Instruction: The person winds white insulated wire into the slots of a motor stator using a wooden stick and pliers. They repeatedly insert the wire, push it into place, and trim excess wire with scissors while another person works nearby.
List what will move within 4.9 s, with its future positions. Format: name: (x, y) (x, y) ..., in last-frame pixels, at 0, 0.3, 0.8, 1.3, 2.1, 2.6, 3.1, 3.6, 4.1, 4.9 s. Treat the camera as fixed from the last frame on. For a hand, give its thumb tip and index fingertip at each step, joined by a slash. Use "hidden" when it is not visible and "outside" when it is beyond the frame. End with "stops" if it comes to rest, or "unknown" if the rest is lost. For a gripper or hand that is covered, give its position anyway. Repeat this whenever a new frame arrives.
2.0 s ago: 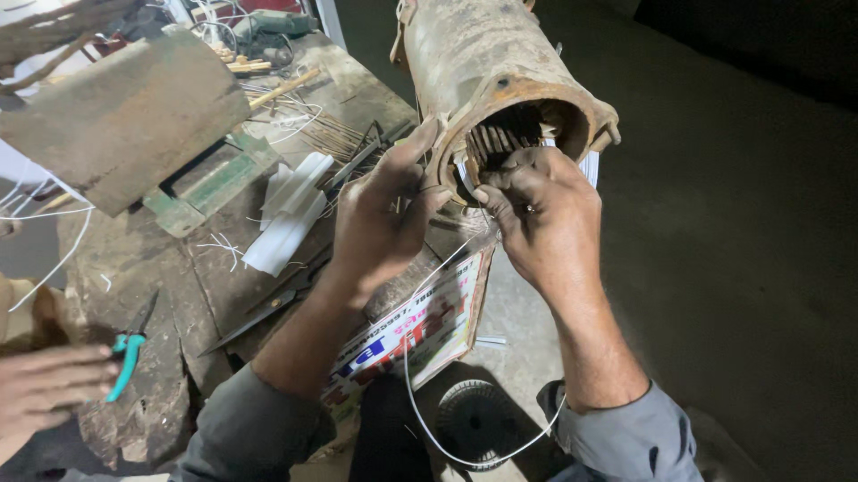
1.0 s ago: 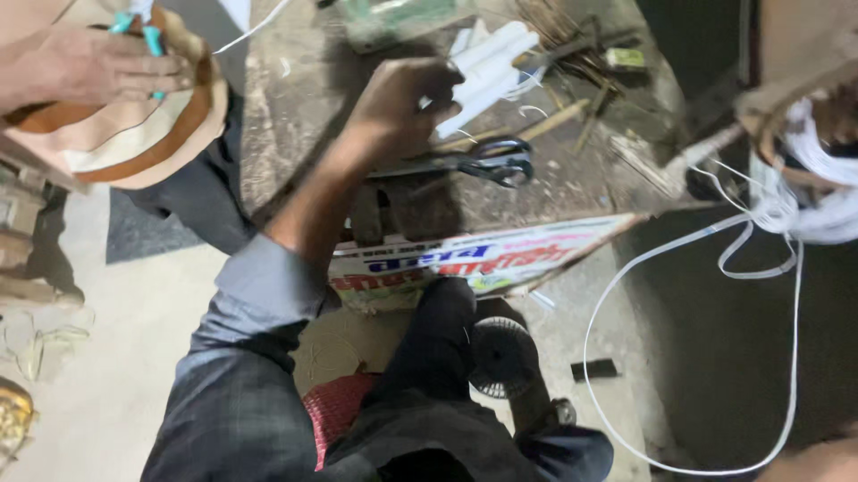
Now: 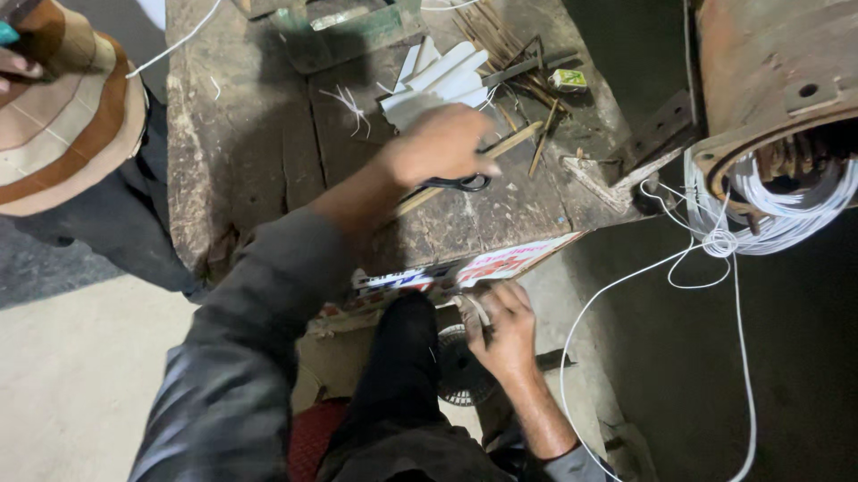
long wooden stick: (469, 167) (483, 158) (488, 67) (469, 80) (543, 128) (728, 248) (766, 417) (821, 468) outside outside
flat metal file: (527, 67) (527, 67) (527, 67) (528, 61) outside (666, 164) outside hidden hidden hidden
left hand: (490, 171)/(480, 141) (524, 159)/(505, 142) (532, 51)/(518, 54) (512, 63)/(512, 62) outside (691, 273)/(718, 250) outside/(731, 480) outside outside outside
right hand: (472, 304)/(475, 291) (436, 286)/(443, 280) (441, 272)/(441, 259) (516, 397)/(517, 391) (731, 419)/(763, 420) (736, 394)/(835, 351) (665, 390)/(655, 372) outside outside outside

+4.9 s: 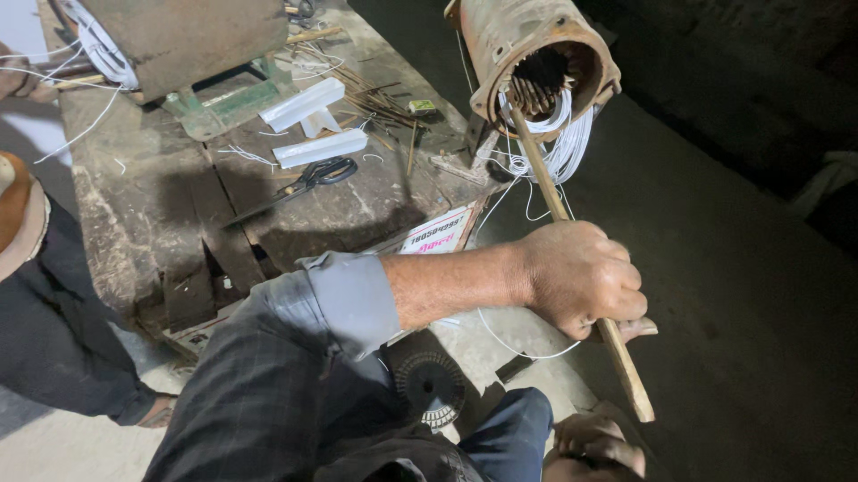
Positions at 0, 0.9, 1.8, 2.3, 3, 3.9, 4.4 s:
long wooden stick: (581, 261) (576, 232) (589, 244) (590, 232) (593, 233) (558, 247) (320, 163)
left hand: (637, 332)/(605, 308) (625, 296)/(604, 281) (642, 315)/(613, 296) (637, 308)/(620, 289) (645, 304)/(619, 287) (602, 353)/(585, 331) (347, 244)/(357, 225)
right hand: (605, 446)/(587, 440) (583, 437)/(576, 442) (596, 443)/(572, 435) (604, 441)/(584, 439) (610, 433)/(586, 440) (608, 411)/(571, 413) (517, 413)/(522, 420)

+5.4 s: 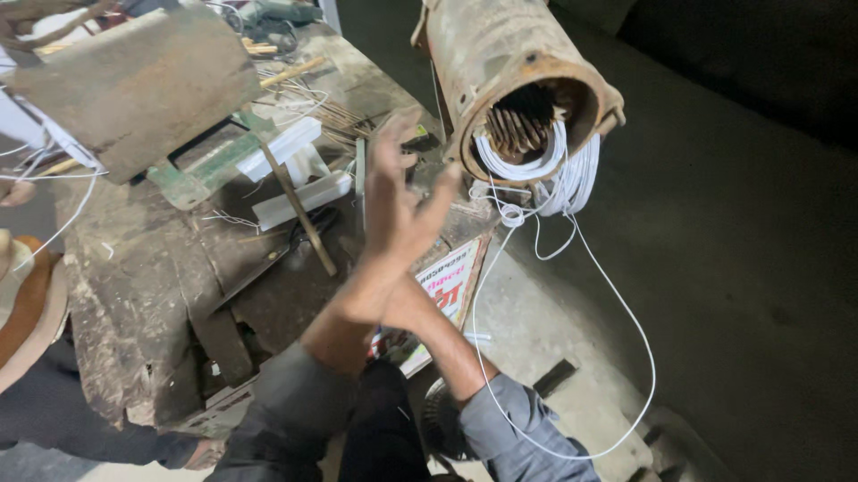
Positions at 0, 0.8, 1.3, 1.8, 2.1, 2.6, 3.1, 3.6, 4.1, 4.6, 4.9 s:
rusty motor stator housing: (512, 83) (522, 82) (558, 70) (558, 67) (555, 49) (511, 37) (507, 31) (517, 27) (511, 37) (519, 42) (509, 31)
flat metal file: (361, 181) (330, 177) stops
left hand: (451, 166)/(411, 114) (517, 177)/(519, 116) (411, 70)/(396, 47) (443, 89)/(430, 74) (484, 135)/(467, 95) (561, 195)/(554, 146) (491, 175)/(483, 165) (469, 83)/outside (487, 93)/(460, 3) stops
right hand: (356, 297)/(357, 264) (512, 345)/(529, 332) (592, 338)/(599, 329) (570, 346)/(573, 335) (607, 232)/(614, 227) (523, 86)/(525, 66) (488, 118)/(490, 95) (471, 119)/(486, 107) (497, 123)/(509, 109) (507, 136)/(510, 126) (502, 138)/(509, 113)

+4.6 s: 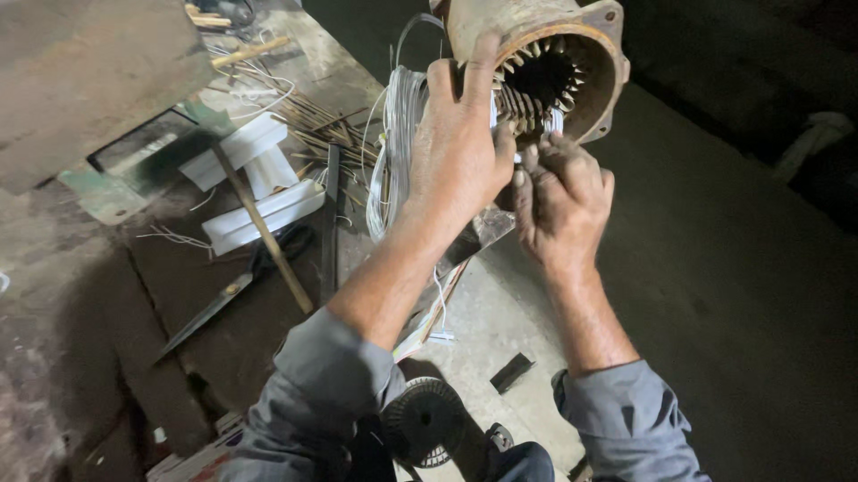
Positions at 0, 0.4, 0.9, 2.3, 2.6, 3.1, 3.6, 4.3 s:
rusty motor stator housing: (536, 64) (526, 50) (521, 69) (521, 69) (521, 69) (521, 69) (528, 58) (531, 56)
thin brown bamboo strip: hidden hidden hidden (297, 108) (338, 180) (416, 233) (588, 175) (560, 129)
left hand: (502, 129)/(484, 28) (508, 127)/(484, 25) (258, 136)/(245, 128) (310, 95)/(306, 87) (325, 137)/(330, 128) (415, 185)/(420, 177) (505, 64)/outside (529, 22)/outside
right hand: (522, 173)/(527, 163) (519, 177)/(531, 151) (599, 321)/(621, 301) (522, 394)/(524, 391) (493, 299)/(494, 287) (421, 308)/(423, 305) (598, 202)/(612, 220) (611, 206)/(603, 191)

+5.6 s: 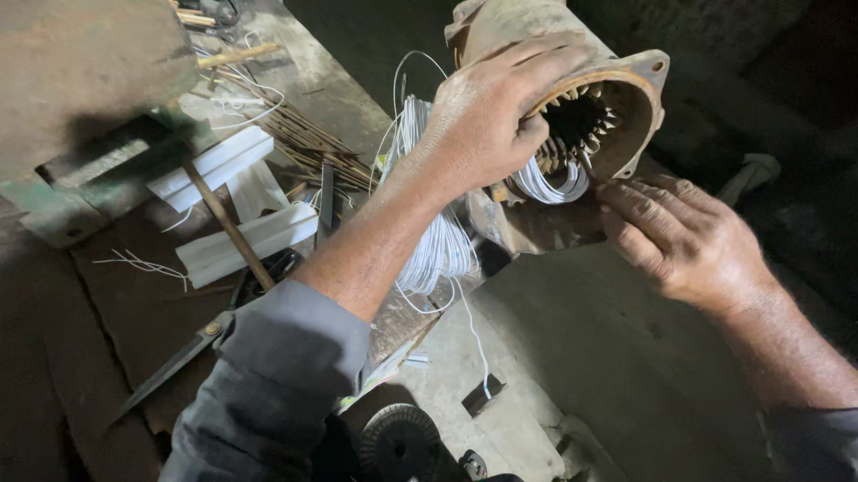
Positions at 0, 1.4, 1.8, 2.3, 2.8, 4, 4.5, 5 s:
thin brown bamboo strip: (591, 171) (570, 164) (580, 166) (591, 169) (602, 171) hidden hidden hidden
right hand: (628, 229)/(615, 216) (603, 178)/(582, 148) (594, 168)/(607, 152) (606, 161)/(626, 161) (619, 182)/(627, 199) (612, 169)/(643, 170) (613, 177)/(625, 166) (608, 152)/(641, 168)

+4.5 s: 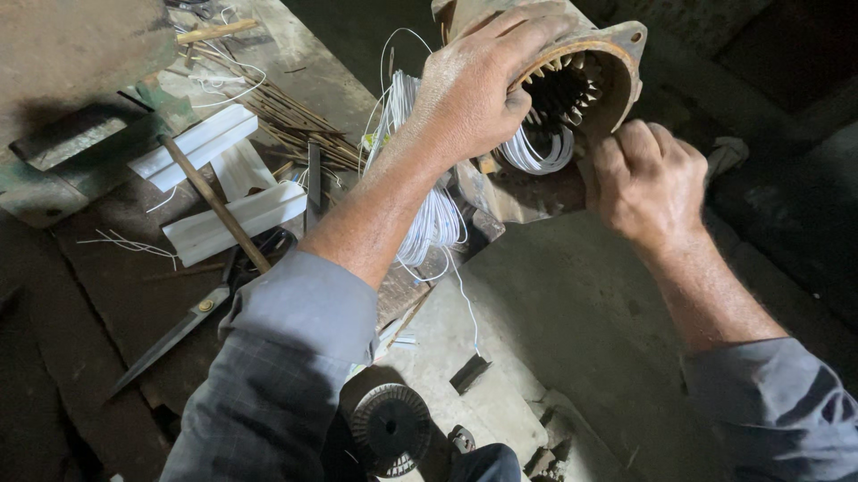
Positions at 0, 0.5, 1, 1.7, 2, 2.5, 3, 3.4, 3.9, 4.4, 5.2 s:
rusty motor stator housing: (543, 70) (545, 72) (542, 78) (544, 78) (542, 77) (542, 83) (536, 81) (521, 109) stops
thin brown bamboo strip: hidden hidden hidden hidden hidden (578, 139) (596, 171) (657, 256) (669, 343) (514, 414) (198, 352)
left hand: (509, 87)/(563, 19) (512, 85)/(562, 18) (517, 90)/(565, 17) (514, 90)/(563, 18) (514, 90)/(561, 18) (513, 91)/(557, 22) (506, 90)/(556, 17) (604, 212)/(679, 173) (630, 341)/(669, 331) (472, 411)/(470, 392) (179, 389)/(173, 383)
right hand: (593, 146)/(604, 134) (589, 122)/(619, 136) (595, 136)/(601, 165) (592, 136)/(606, 161) (610, 113)/(602, 173) (596, 148)/(597, 160) (660, 187)/(632, 216) (740, 314)/(696, 309) (719, 371)/(672, 363) (529, 443)/(522, 423) (306, 266)/(306, 255)

